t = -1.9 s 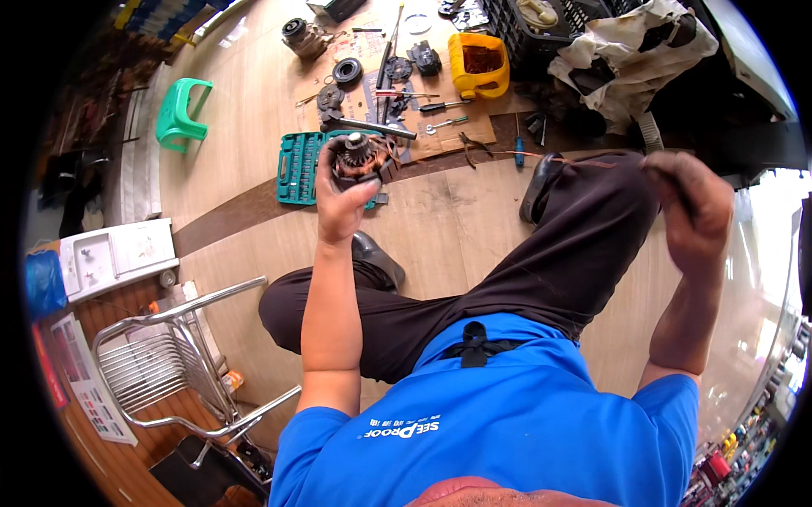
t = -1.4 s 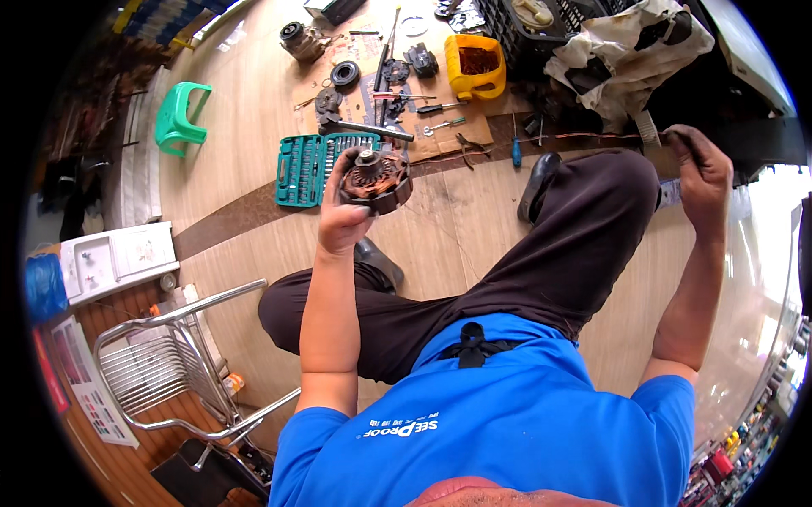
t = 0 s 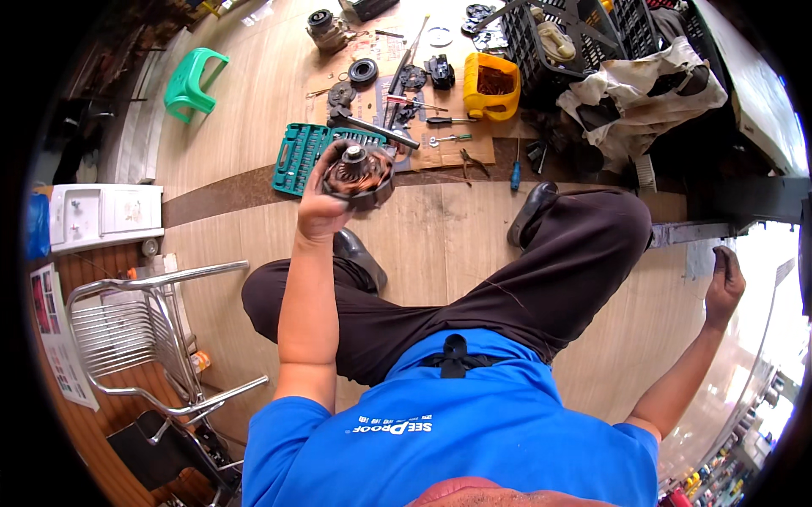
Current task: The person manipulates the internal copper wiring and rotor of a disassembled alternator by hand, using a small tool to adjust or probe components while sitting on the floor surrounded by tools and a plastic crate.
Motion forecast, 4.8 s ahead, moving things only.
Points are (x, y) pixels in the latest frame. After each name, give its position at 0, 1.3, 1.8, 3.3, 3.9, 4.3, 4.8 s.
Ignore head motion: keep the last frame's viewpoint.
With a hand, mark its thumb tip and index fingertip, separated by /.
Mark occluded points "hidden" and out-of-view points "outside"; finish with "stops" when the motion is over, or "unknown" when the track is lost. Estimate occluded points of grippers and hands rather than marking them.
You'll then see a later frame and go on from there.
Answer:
copper-wound rotor: (359, 175) (361, 174) (331, 171) (382, 209) (364, 188) stops
thin copper wire strand: (596, 191) (592, 191) (584, 194) (439, 254) (445, 256) (440, 238) (438, 244)
left hand: (339, 203)/(349, 143) (359, 201)/(356, 149) (282, 178)/(337, 136) (375, 254)/(376, 175) (348, 225)/(353, 151) (372, 232)/(364, 162) (354, 232)/(356, 154)
right hand: (718, 255)/(715, 248) (738, 266)/(737, 259) (696, 259)/(693, 259) (426, 187)/(424, 178) (433, 216)/(434, 213) (456, 259)/(465, 244) (508, 197)/(506, 198)

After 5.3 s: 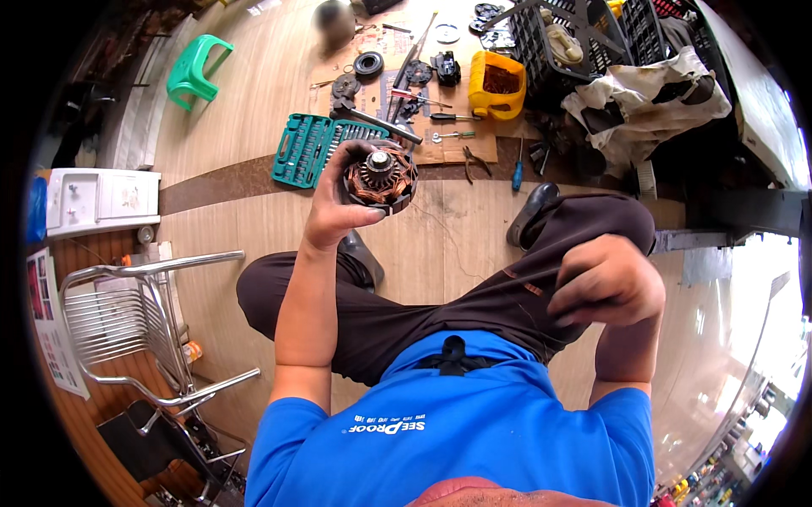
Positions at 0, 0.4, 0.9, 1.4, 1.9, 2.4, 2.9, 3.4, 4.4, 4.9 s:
copper-wound rotor: (379, 176) (376, 191) (344, 166) (356, 172) (337, 143) (305, 143) (351, 140) (370, 154) (398, 180) (398, 177)
thin copper wire strand: (514, 276) (438, 256) (502, 296) (512, 294) (423, 259) (509, 325) (488, 303) (454, 267) (450, 246) (448, 241)
left hand: (375, 214)/(372, 146) (352, 227)/(373, 150) (330, 205)/(329, 133) (342, 206)/(348, 140) (273, 173)/(313, 121) (271, 151)/(299, 119) (310, 143)/(336, 120) (355, 177)/(353, 129) (391, 219)/(388, 147) (392, 221)/(390, 147)
right hand: (567, 309)/(562, 298) (581, 169)/(582, 161) (570, 220)/(574, 218) (687, 222)/(684, 220) (640, 221)/(639, 213) (661, 263)/(666, 267) (643, 299)/(660, 266) (428, 195)/(430, 158) (456, 173)/(454, 163) (459, 166)/(457, 157)

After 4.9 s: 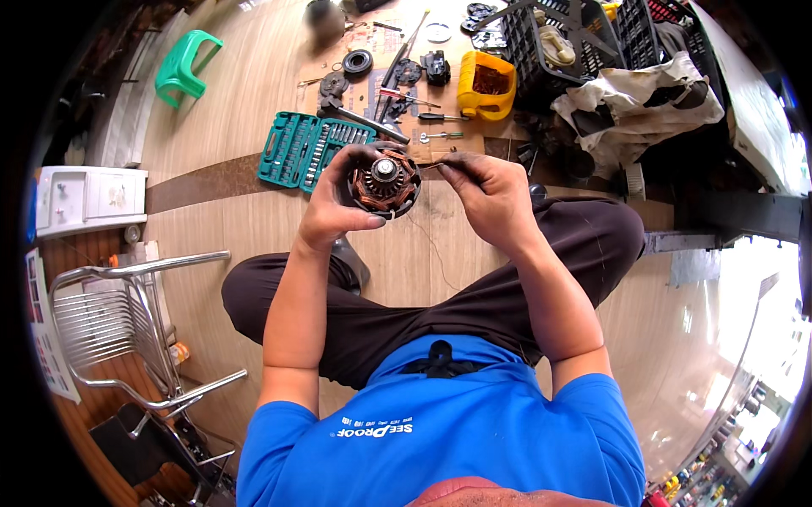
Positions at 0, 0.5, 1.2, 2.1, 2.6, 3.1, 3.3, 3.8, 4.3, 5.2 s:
dark-handled pliers: (463, 162) (463, 162) (463, 162) (463, 162) (457, 160) (432, 192) (447, 208) (442, 179) (439, 180) (431, 186)
thin copper wire strand: (434, 247) (429, 256) (434, 253) (433, 240) (423, 231) (425, 237) (425, 244) stops
left hand: (377, 226)/(376, 150) (379, 224)/(379, 153) (386, 201)/(389, 155) (366, 172)/(370, 152) (367, 187)/(366, 169) (369, 176)/(372, 161) (377, 178)/(379, 161) (380, 181)/(383, 162) (386, 183)/(386, 165) (381, 187)/(379, 167)
right hand: (447, 171)/(445, 161) (420, 232)/(420, 215) (449, 165)/(463, 176) (440, 203)/(452, 206) (452, 179)/(470, 165) (436, 202)/(438, 206) (456, 220)/(463, 224) (448, 202)/(453, 178) (447, 202)/(449, 175) (446, 196)/(447, 186)

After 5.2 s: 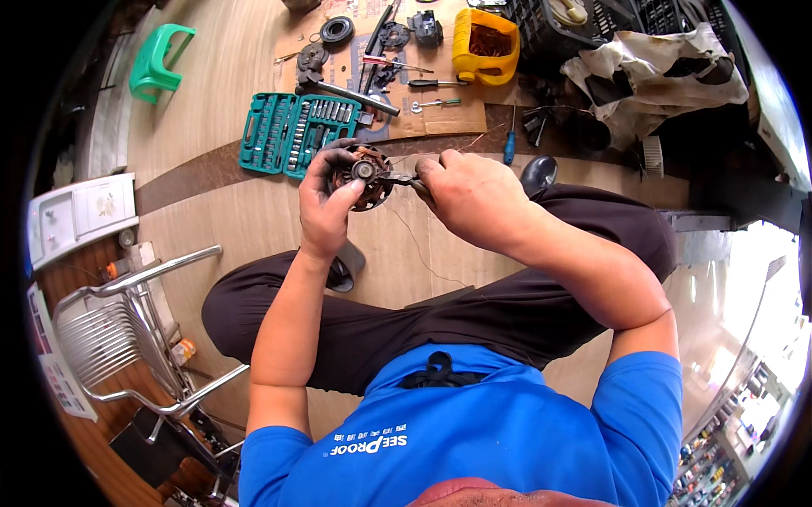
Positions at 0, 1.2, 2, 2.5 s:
copper-wound rotor: (363, 176) (336, 181) (372, 149) (372, 159)
dark-handled pliers: (414, 184) (453, 160) stops
thin copper wire strand: (419, 250) (496, 283) stops
left hand: (356, 183)/(353, 157) (346, 175)/(342, 171) (375, 149)/(367, 142) (371, 98)/(371, 91)
right hand: (436, 189)/(437, 175) (455, 173)/(463, 160) (549, 144)/(567, 130) (520, 108)/(521, 108)

